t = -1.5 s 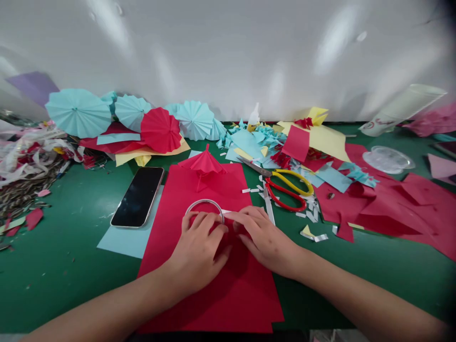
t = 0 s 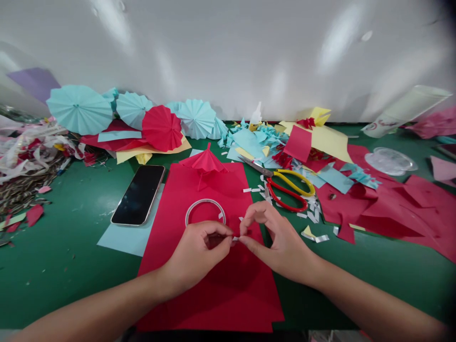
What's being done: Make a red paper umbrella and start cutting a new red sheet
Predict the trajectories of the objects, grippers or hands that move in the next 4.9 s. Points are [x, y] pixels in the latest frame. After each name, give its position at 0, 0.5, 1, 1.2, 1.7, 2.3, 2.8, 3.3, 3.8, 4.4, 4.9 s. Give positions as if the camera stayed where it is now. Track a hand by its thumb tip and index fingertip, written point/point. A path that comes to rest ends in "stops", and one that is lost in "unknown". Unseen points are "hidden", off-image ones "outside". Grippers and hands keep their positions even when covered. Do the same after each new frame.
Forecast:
narrow red paper strip: [225, 237] [225, 238] [225, 237] [226, 237] [225, 236] [229, 236] [232, 242] [234, 243] [235, 245] [236, 248] [237, 249]
left hand: [230, 238]/[238, 240] [232, 239]/[239, 243] [233, 241]/[239, 242] [232, 240]/[238, 243] [228, 238]/[232, 241] [228, 236]/[233, 239] [231, 243]/[238, 245] [231, 246]/[241, 247] [233, 246]/[242, 248] [235, 250]/[242, 252] [235, 251]/[243, 255]
right hand: [244, 235]/[245, 223] [242, 235]/[246, 223] [245, 233]/[247, 227] [245, 235]/[247, 229] [247, 226]/[246, 220] [247, 233]/[245, 236] [247, 242]/[245, 245] [247, 243]/[246, 246] [247, 243]/[249, 252] [245, 248]/[248, 253] [246, 249]/[249, 255]

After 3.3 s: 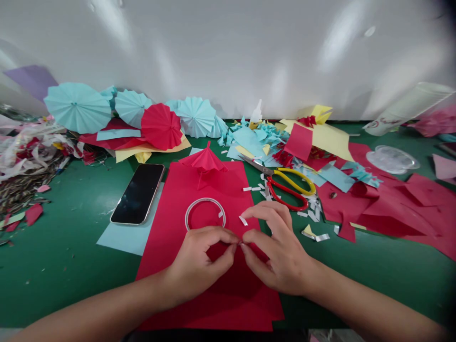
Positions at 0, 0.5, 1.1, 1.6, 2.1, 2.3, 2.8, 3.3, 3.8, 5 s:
left hand: [231, 245]/[241, 246] [233, 246]/[242, 247] [235, 249]/[242, 251] [235, 251]/[244, 254] [235, 250]/[243, 252] [235, 249]/[244, 253] [236, 248]/[244, 253] [236, 249]/[244, 254] [236, 248]/[245, 252] [226, 223]/[228, 232]
right hand: [248, 242]/[246, 245] [247, 242]/[249, 251] [245, 247]/[249, 252] [246, 249]/[250, 255] [245, 248]/[248, 253] [246, 249]/[247, 253] [247, 249]/[248, 254] [248, 250]/[248, 255] [247, 246]/[247, 254] [257, 208]/[259, 212]

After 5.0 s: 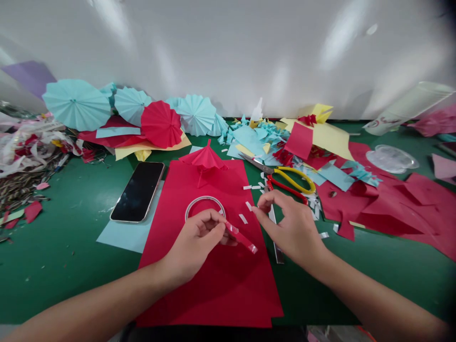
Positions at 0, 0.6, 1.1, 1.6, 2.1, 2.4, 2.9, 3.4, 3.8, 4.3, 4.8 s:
narrow red paper strip: [239, 237] [235, 225] [234, 230] [239, 233] [238, 234] [236, 232] [229, 225] [249, 255] [248, 246] [252, 242] [250, 231]
left hand: [227, 221]/[229, 230] [225, 222]/[232, 229] [233, 232]/[232, 237] [232, 226]/[227, 235] [228, 227]/[223, 233] [229, 225]/[222, 232] [232, 226]/[221, 231] [241, 245]/[236, 250] [236, 235]/[231, 240] [207, 199]/[209, 199] [207, 169]/[207, 171]
right hand: [258, 206]/[259, 210] [250, 229]/[242, 212] [252, 231]/[243, 212] [257, 221]/[253, 202] [255, 236]/[247, 211] [252, 255]/[240, 231] [261, 232]/[250, 223] [240, 235]/[244, 247] [247, 241]/[242, 243] [247, 243]/[254, 245] [246, 231]/[245, 234]

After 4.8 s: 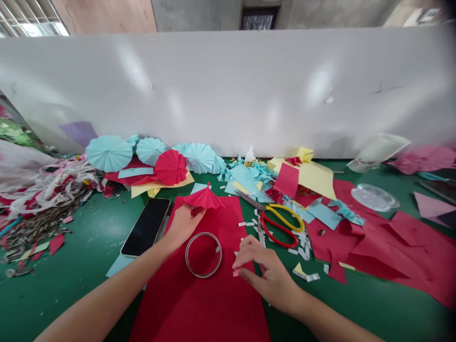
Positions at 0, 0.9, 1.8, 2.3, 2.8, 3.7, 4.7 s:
narrow red paper strip: [237, 271] [258, 219] hidden hidden hidden hidden [245, 236]
red paper umbrella: [207, 199] [236, 166] [232, 183] [233, 186] [233, 189] [215, 180] [210, 181]
left hand: [206, 208]/[206, 210] [237, 187]/[235, 189] [239, 197]/[237, 198] [241, 200]/[237, 197] [242, 204]/[238, 192] [230, 191]/[221, 194] [230, 191]/[231, 194]
right hand: [235, 270]/[233, 273] [259, 211]/[253, 215] [244, 221]/[247, 224] [247, 220]/[249, 225] [245, 221]/[251, 225] [243, 216]/[243, 207] [248, 211]/[244, 213]

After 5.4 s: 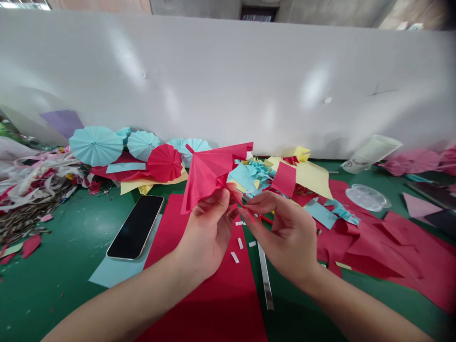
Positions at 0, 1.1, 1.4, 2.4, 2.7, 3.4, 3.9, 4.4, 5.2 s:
narrow red paper strip: [241, 207] [259, 210] [257, 199] [252, 196] [251, 204] [254, 196] [248, 194] [248, 202] [246, 202]
right hand: [246, 210]/[253, 217] [244, 210]/[248, 213] [240, 209]/[244, 210] [239, 207]/[249, 215] [245, 206]/[252, 216] [249, 205]/[254, 211] [242, 206]/[255, 204] [244, 207]/[248, 205] [238, 203]/[246, 206]

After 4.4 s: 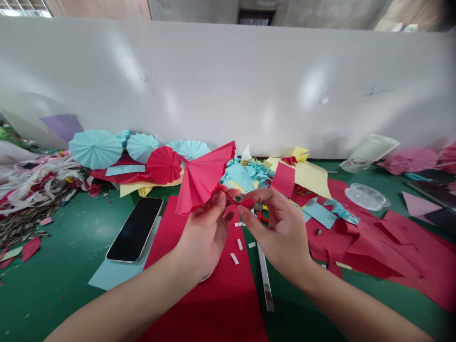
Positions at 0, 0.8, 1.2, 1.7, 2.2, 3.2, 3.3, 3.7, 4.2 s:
narrow red paper strip: [246, 202] [243, 202] [237, 200] [235, 202] [234, 202] [233, 202] stops
right hand: [242, 208]/[246, 205] [236, 204]/[244, 207] [241, 202]/[246, 206] [244, 206]/[244, 210] [237, 202]/[240, 205] [233, 205]/[235, 206] [233, 205]/[235, 205] [234, 205]/[236, 208] [233, 205]/[230, 206]

